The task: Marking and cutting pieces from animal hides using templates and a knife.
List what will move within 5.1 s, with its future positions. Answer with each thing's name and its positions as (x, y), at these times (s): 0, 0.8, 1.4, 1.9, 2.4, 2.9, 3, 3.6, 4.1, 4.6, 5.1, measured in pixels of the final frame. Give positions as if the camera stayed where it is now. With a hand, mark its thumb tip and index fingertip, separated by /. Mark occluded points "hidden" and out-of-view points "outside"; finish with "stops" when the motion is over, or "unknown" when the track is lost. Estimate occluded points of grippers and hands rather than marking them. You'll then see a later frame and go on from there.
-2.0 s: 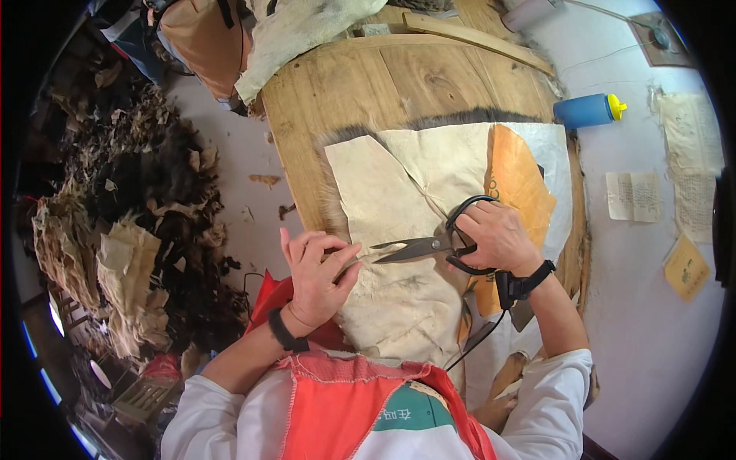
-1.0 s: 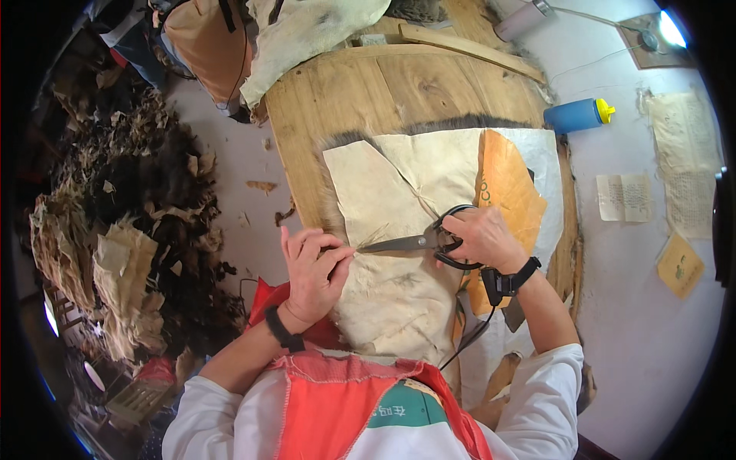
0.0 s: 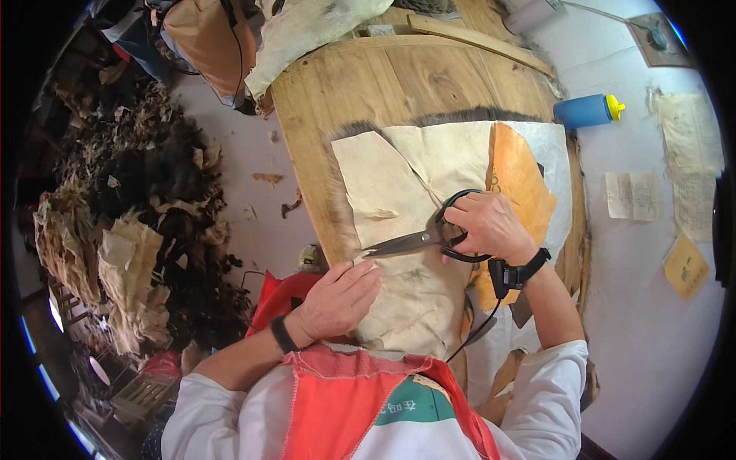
black-handled scissors: (435, 236) (520, 336) (521, 331) (524, 340) stops
wide-bladed metal leather knife: hidden (477, 318) (477, 318) (467, 284) (506, 292) (442, 312) (409, 312) (493, 301) (403, 250) (403, 244) (411, 260)
white and orange vest template: (526, 193) (526, 193) (526, 193) (511, 243) (499, 221) (507, 239) (501, 237) (464, 217) stops
large cream animal hide: (403, 276) (398, 259) (398, 259) (398, 259) (398, 259) (398, 259) (398, 259) (386, 315) (372, 298) stops
left hand: (362, 299)/(376, 285) (320, 223)/(335, 191) (352, 289)/(371, 244) (349, 268)/(368, 232) (349, 266)/(365, 235) (354, 275)/(365, 245) (356, 276)/(364, 248) (349, 270)/(346, 253) (352, 254)/(351, 245) (352, 243)/(353, 237) (364, 254)/(360, 253)
right hand: (447, 251)/(460, 221) (515, 325)/(523, 325) (514, 343)/(524, 343) (460, 299)/(470, 286) (493, 288)/(504, 288) (448, 307)/(458, 299) (422, 314)/(424, 306) (483, 290)/(451, 282) (380, 248)/(374, 238) (375, 239)/(371, 231) (379, 257)/(379, 247)

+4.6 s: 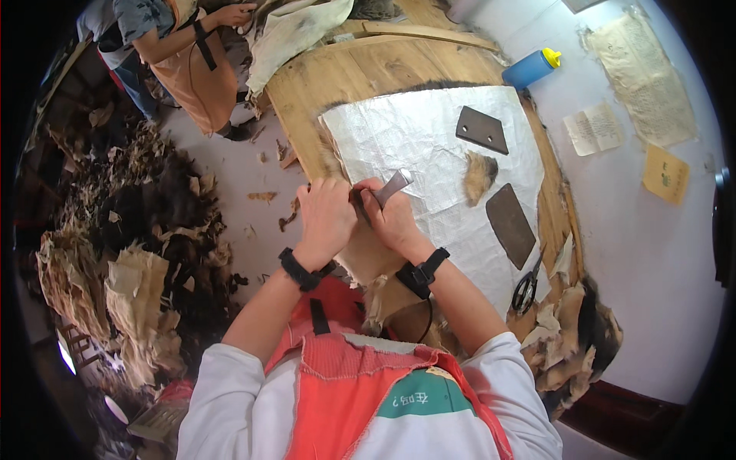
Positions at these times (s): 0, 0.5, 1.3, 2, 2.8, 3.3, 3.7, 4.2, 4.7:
wide-bladed metal leather knife: (388, 191) (397, 202) (399, 215) (501, 229) (503, 354) (438, 279) (410, 182) (403, 222) (395, 227)
large cream animal hide: (374, 259) (375, 264) (377, 266) (377, 264) (377, 264) (377, 264) (408, 277) (403, 272) (405, 269)
left hand: (346, 203)/(345, 196) (357, 206)/(353, 205) (362, 230)/(360, 228) (384, 225)/(396, 194) (364, 275)/(389, 239) (405, 325)/(402, 321) (413, 206)/(401, 217) (402, 246)/(405, 242) (390, 250)/(393, 245)
right hand: (364, 191)/(359, 187) (370, 205)/(368, 198) (377, 222)/(372, 216) (479, 239)/(480, 223) (493, 351)/(490, 360) (424, 279)/(424, 295) (395, 267)/(403, 271) (346, 264)/(359, 270) (380, 274)/(385, 279)

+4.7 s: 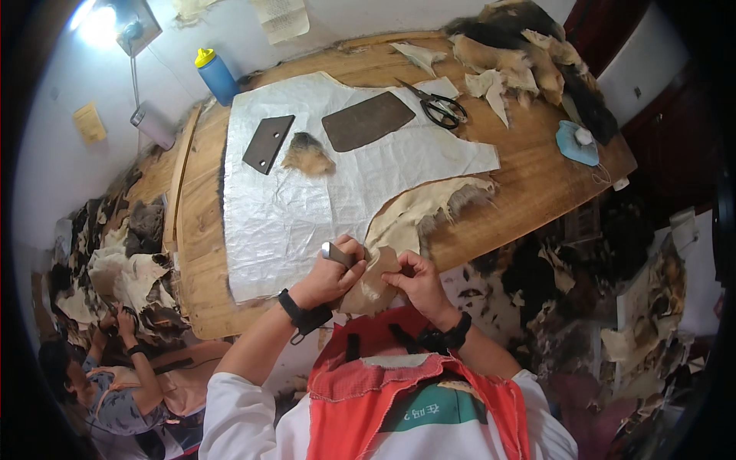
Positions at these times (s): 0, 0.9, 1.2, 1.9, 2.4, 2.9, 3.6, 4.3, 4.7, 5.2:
black-handled scissors: (435, 105) (435, 105) (435, 105) (435, 105) (435, 105) (435, 105) (435, 105) (424, 108) (456, 88) (467, 83)
wide-bladed metal leather knife: (340, 256) (347, 225) (325, 211) (347, 226) (350, 231) (362, 200) (453, 211) hidden hidden (427, 104)
large cream animal hide: (397, 236) (400, 237) (412, 214) stops
left hand: (363, 264)/(359, 260) (371, 233)/(364, 232) (345, 213)/(343, 219) (369, 230)/(367, 225) (368, 240)/(368, 232) (383, 217)/(379, 212) (443, 263)/(434, 227) (303, 242)/(272, 228) (295, 165)/(282, 167) (353, 132)/(333, 118)
right hand: (384, 276)/(389, 273) (400, 281)/(409, 280) (391, 258)/(405, 253) (380, 258)/(381, 253) (385, 248)/(386, 248) (402, 242)/(402, 238) (423, 219)/(419, 209) (442, 128)/(434, 108) (468, 102)/(461, 84) (425, 114)/(421, 100)

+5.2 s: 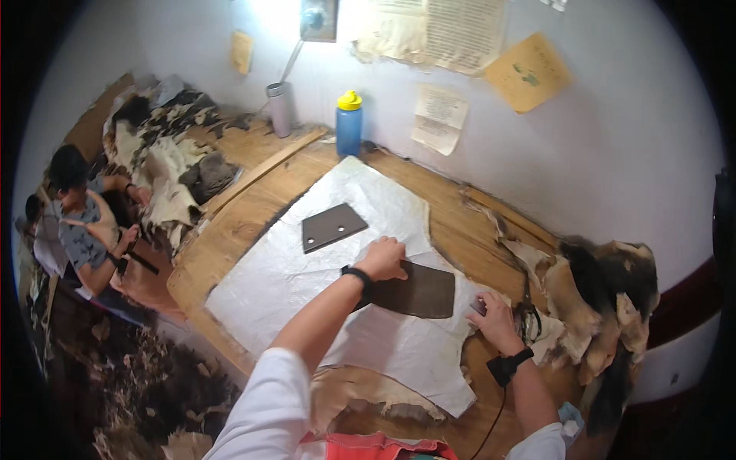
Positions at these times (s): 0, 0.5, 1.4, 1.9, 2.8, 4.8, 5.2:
wide-bladed metal leather knife: (478, 307) (479, 302) (477, 290) (497, 329) (419, 387) (414, 304) (419, 330)
white and orange vest template: (362, 305) (347, 285) (366, 283) (392, 270) (382, 286) (392, 260) (377, 259)
rounded dark brown weight plate: (414, 290) (357, 302) (344, 285) stops
large cream animal hide: (357, 393) (357, 393) (357, 393) (357, 393) (342, 367) (364, 363) (364, 358)
small cream hide offcut: hidden hidden hidden hidden (257, 360) (269, 303) (269, 303)
left hand: (405, 276)/(403, 250) (341, 287)/(335, 284) (284, 246)/(274, 240) (344, 205)/(338, 199) (256, 341)/(256, 339) (396, 356)/(400, 338) (421, 398)/(429, 369)
right hand: (468, 315)/(479, 300) (463, 315)/(478, 296) (469, 302)/(478, 297) (484, 338)/(494, 339) (412, 396)/(416, 376) (416, 322)/(419, 315) (423, 338)/(429, 326)

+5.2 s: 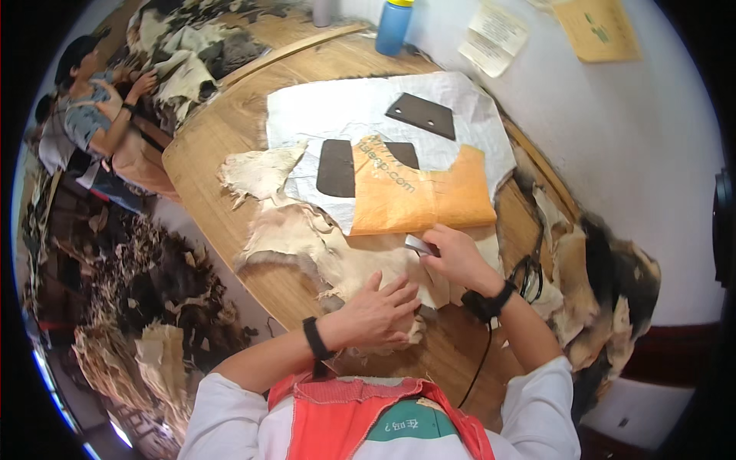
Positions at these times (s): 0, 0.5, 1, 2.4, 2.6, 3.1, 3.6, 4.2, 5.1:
wide-bladed metal leather knife: (420, 245) (374, 228) (350, 205) (431, 265) (427, 251) (411, 258) (434, 275) (457, 297) (487, 360)
large cream animal hide: (351, 262) (362, 287) (361, 283) (369, 286) (380, 304) (380, 309) (388, 317) (380, 321) (358, 298)
left hand: (401, 325)/(418, 294) (327, 239)/(318, 220) (331, 237)/(322, 229) (320, 244)/(320, 230) (369, 273)/(371, 252) (379, 282)/(376, 277) (387, 294)/(385, 293) (374, 305)/(369, 301) (324, 246)/(324, 234)
right hand: (422, 255)/(431, 244) (366, 241)/(365, 252) (344, 220)/(339, 218) (418, 280)/(413, 279) (411, 264)/(400, 263) (396, 271)/(389, 266) (415, 293)/(408, 289) (443, 312)/(436, 309) (435, 331)/(445, 318)

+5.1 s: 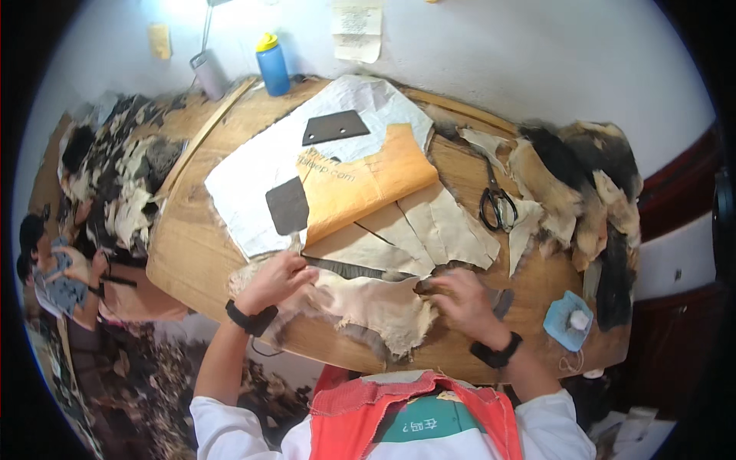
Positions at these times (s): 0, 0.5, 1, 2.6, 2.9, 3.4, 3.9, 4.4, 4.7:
white and orange vest template: (328, 170) (328, 170) (328, 170) (365, 200) stops
large cream animal hide: (362, 305) (357, 309) (377, 300) (306, 286) (343, 299) (337, 293) (301, 282) (296, 285) (296, 285)
left hand: (310, 277)/(306, 268) (292, 290)/(279, 288) (326, 313)/(336, 281) (368, 326)/(389, 298) (320, 314)/(329, 276) (297, 307)/(310, 275) (380, 330)/(393, 290) (380, 326)/(389, 285) (310, 313)/(312, 271)
right hand: (439, 296)/(441, 281) (412, 300)/(424, 307) (420, 292)/(438, 295) (432, 317)/(444, 321) (433, 318)/(440, 323) (424, 320)/(430, 326) (424, 320)/(430, 326) (383, 322)/(393, 296) (382, 330)/(389, 297)

